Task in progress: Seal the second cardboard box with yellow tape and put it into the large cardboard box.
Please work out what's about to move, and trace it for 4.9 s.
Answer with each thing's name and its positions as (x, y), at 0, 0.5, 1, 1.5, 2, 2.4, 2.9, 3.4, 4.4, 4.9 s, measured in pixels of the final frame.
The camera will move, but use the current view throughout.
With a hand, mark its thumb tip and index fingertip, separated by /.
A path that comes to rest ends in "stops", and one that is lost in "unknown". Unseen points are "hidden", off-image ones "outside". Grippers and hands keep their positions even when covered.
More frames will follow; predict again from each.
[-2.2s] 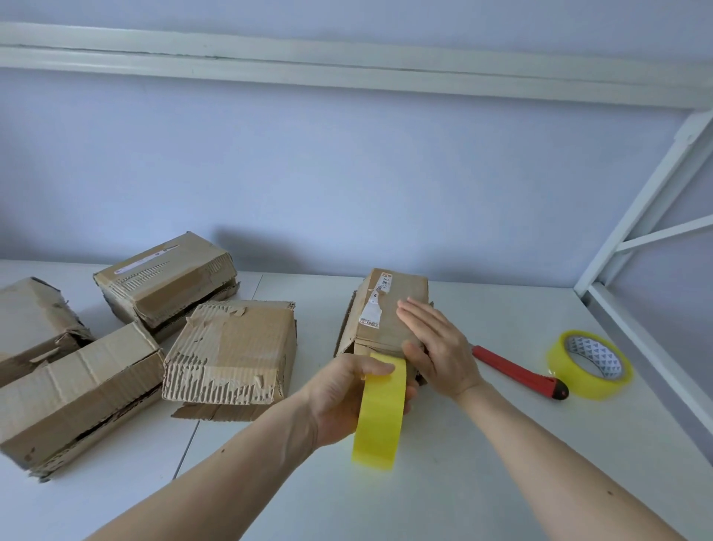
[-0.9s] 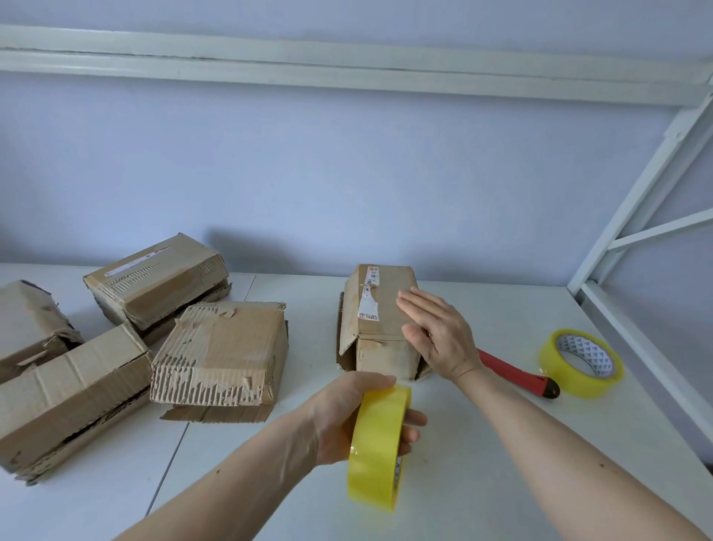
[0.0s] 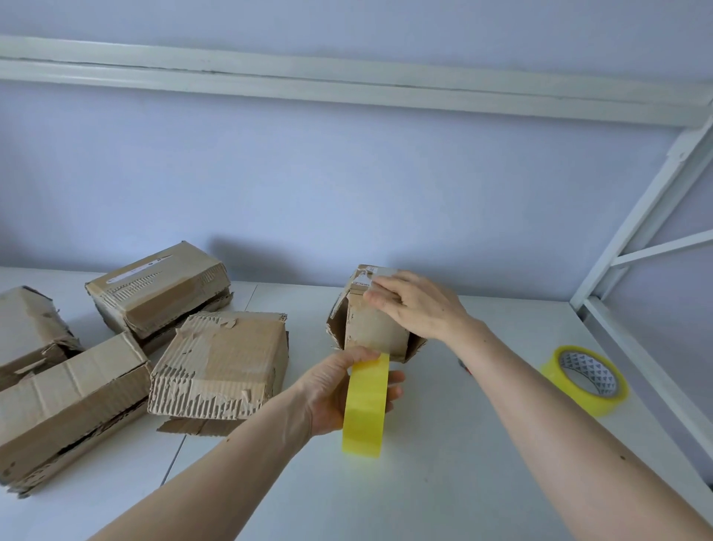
small cardboard box with white label: (374, 317) (379, 304) (378, 304) (381, 318) (385, 322) (389, 315) stops
yellow tape roll: (365, 404) (363, 394) (364, 413) (370, 405) (370, 417) (376, 402) (377, 394) (379, 393) (377, 395) (370, 411)
red utility knife: (480, 377) (480, 377) (480, 377) (480, 377) (480, 377) (480, 377) (487, 379) (469, 335) (466, 425) (466, 425)
left hand: (389, 360)/(395, 371) (391, 352)/(395, 363) (394, 352)/(384, 355) (398, 346)/(388, 358) (397, 362)/(385, 356) (397, 350)/(392, 338) (395, 357)/(393, 332) (397, 355)/(394, 330) (395, 357)/(394, 327) (391, 384)/(394, 367)
right hand: (367, 290)/(370, 279) (371, 259)/(409, 284) (368, 245)/(412, 259) (371, 255)/(391, 257) (348, 306)/(366, 258) (413, 261)/(415, 257) (494, 372)/(496, 375) (471, 327)/(466, 325) (437, 329)/(452, 319) (390, 303)/(387, 270)

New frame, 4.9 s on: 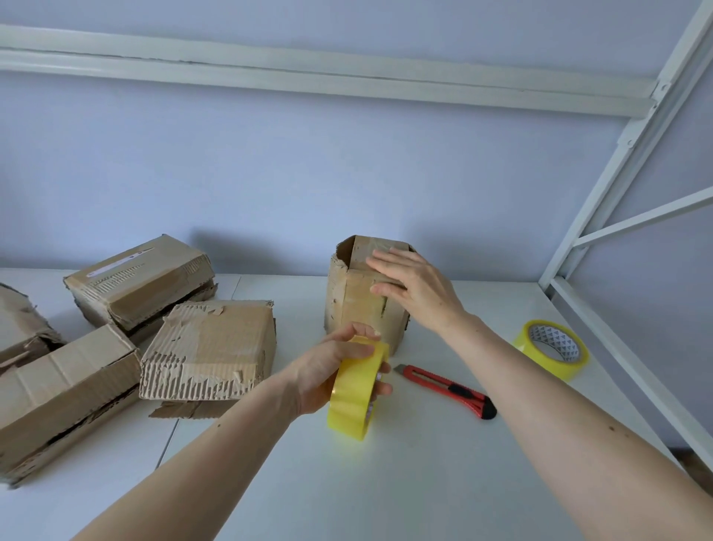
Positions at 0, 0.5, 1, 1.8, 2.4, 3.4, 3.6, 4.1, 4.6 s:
small cardboard box with white label: (369, 292) (368, 292) (372, 294) (372, 294) (372, 294) (372, 301) (373, 302) (375, 297) (354, 327)
yellow tape roll: (358, 387) (355, 384) (349, 381) (343, 431) (442, 453) (445, 432) stops
left hand: (376, 358)/(379, 342) (370, 352)/(373, 336) (372, 349)/(374, 339) (389, 384)/(371, 363) (462, 405)/(455, 413) (330, 221)/(349, 232) (339, 237)/(366, 244) (374, 272)/(365, 239) (346, 255)/(345, 273)
right hand: (372, 285)/(369, 254) (363, 283)/(366, 258) (366, 334)/(378, 341) (390, 368)/(413, 378) (462, 412)/(467, 414) (371, 232)/(388, 246) (367, 233)/(387, 254) (371, 235)/(391, 244) (346, 250)/(357, 277)

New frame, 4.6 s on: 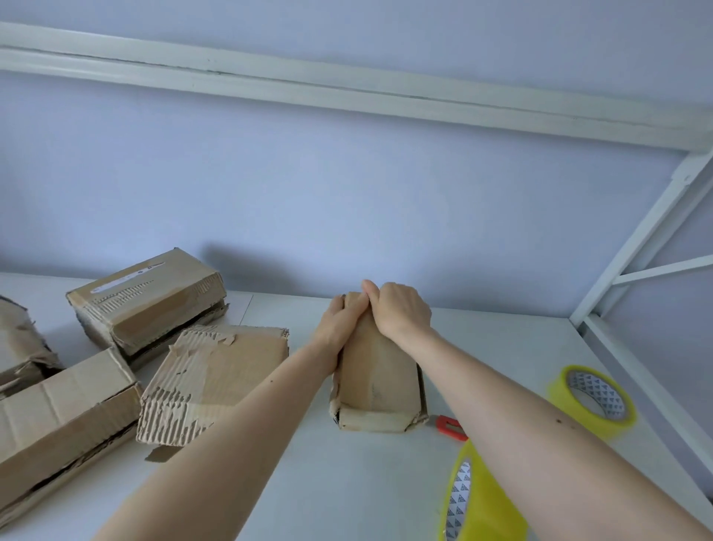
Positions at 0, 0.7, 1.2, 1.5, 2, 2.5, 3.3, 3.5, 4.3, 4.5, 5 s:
small cardboard box with white label: (378, 368) (380, 373) (382, 359) (394, 329) (391, 353) (385, 355) (389, 354) (386, 353) (366, 366) (363, 364) (373, 355)
left hand: (371, 285)/(366, 302) (357, 300)/(362, 313) (346, 293)/(363, 310) (324, 263)/(344, 301) (358, 300)/(370, 312) (353, 305)/(363, 315) (359, 296)/(374, 304) (347, 287)/(367, 299) (343, 310)/(347, 320) (342, 307)/(343, 324) (315, 297)/(323, 317)
right hand: (371, 278)/(380, 308) (367, 317)/(380, 299) (359, 321)/(371, 310) (373, 281)/(414, 302) (397, 257)/(403, 309) (410, 248)/(386, 299) (377, 290)/(399, 296) (379, 277)/(391, 274) (359, 293)/(374, 301) (352, 314)/(381, 304) (334, 316)/(397, 305)

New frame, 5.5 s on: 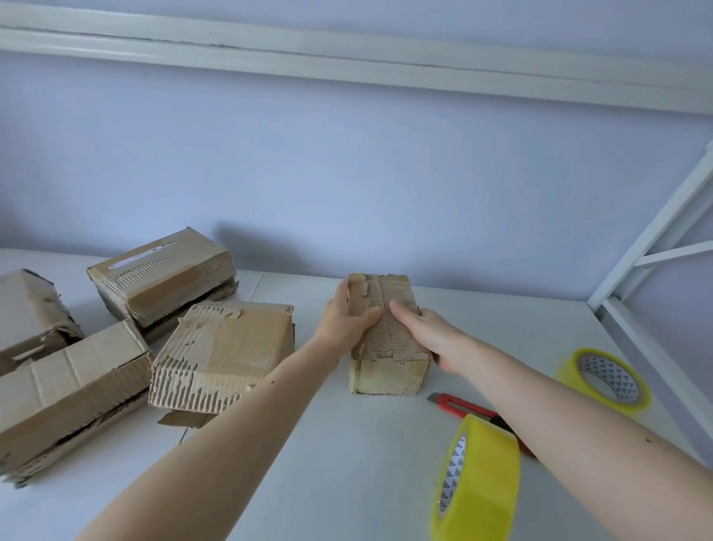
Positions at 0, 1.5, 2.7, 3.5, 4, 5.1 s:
yellow tape roll: (476, 482) (465, 497) (427, 444) (408, 425) (402, 432) (398, 438)
left hand: (378, 307)/(361, 279) (490, 456)/(493, 447) (455, 396)/(441, 366) (430, 366)/(408, 359) (421, 370)/(406, 378) (421, 380)/(413, 384)
right hand: (385, 296)/(385, 318) (469, 419)/(474, 444) (421, 338)/(425, 353) (383, 254)/(386, 264) (377, 275)/(394, 273) (359, 297)/(373, 276)

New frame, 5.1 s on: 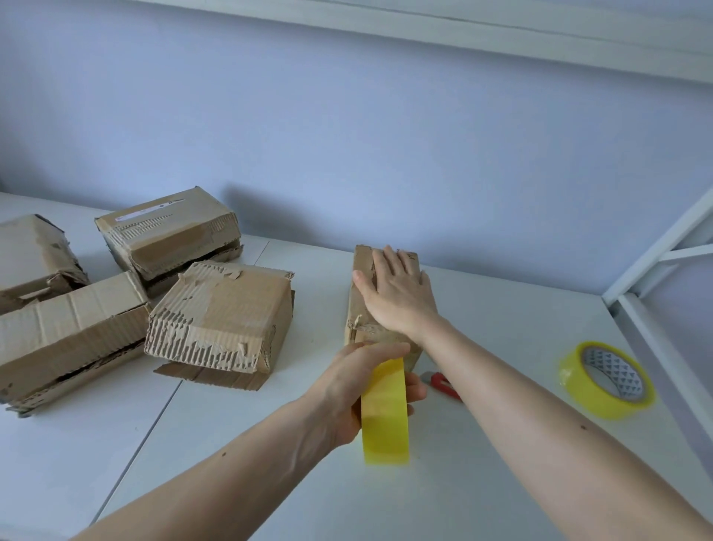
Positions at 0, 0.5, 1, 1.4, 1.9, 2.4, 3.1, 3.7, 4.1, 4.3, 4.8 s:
small cardboard box with white label: (384, 307) (382, 285) (390, 252) (398, 273) (394, 277) (392, 271) (405, 253) (405, 256) (394, 290) (373, 285) (371, 299)
yellow tape roll: (384, 409) (379, 371) (375, 362) (379, 357) (376, 360) (377, 352) (359, 372) (358, 383) (364, 413) (354, 402) (345, 408)
left hand: (413, 355)/(406, 359) (393, 350)/(399, 334) (393, 309)/(380, 288) (401, 302)/(391, 293) (400, 311)/(387, 307) (403, 323)/(374, 290) (394, 334)/(378, 313) (407, 334)/(388, 341) (409, 347)/(407, 377) (386, 329)/(394, 363) (378, 326)/(394, 366)
right hand: (360, 269)/(378, 249) (411, 269)/(389, 279) (429, 193)/(422, 228) (429, 186)/(433, 223) (377, 223)/(391, 239) (370, 229)/(406, 245) (380, 186)/(405, 203) (374, 161)/(418, 206) (366, 199)/(408, 229) (346, 293)/(358, 230) (378, 322)/(385, 276)

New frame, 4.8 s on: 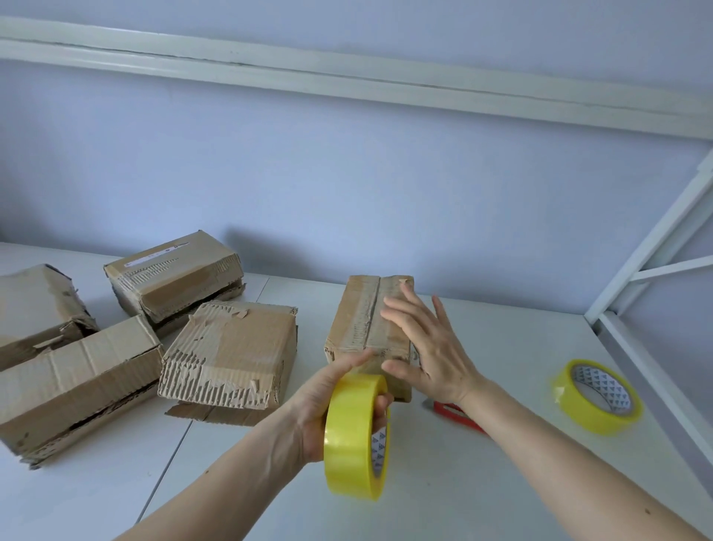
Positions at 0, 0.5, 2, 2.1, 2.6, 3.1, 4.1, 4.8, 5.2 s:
small cardboard box with white label: (373, 329) (376, 315) (387, 287) (389, 298) (397, 301) (415, 305) (392, 303) stops
yellow tape roll: (358, 435) (369, 388) (370, 360) (375, 372) (366, 381) (374, 384) (372, 378) stops
red utility knife: (457, 416) (457, 416) (457, 416) (457, 416) (457, 416) (457, 416) (468, 358) (437, 376) (455, 415)
left hand: (384, 354)/(400, 392) (402, 347)/(410, 361) (397, 319)/(390, 315) (400, 332)/(394, 324) (396, 340)/(391, 315) (403, 343)/(397, 316) (398, 348)/(394, 320) (395, 349)/(380, 330) (397, 343)/(389, 335)
right hand: (382, 351)/(384, 307) (399, 307)/(395, 303) (378, 231)/(403, 260) (379, 238)/(405, 270) (394, 228)/(413, 264) (458, 290)/(454, 272) (456, 355)/(470, 352) (434, 371)/(445, 367) (402, 288)/(406, 264)

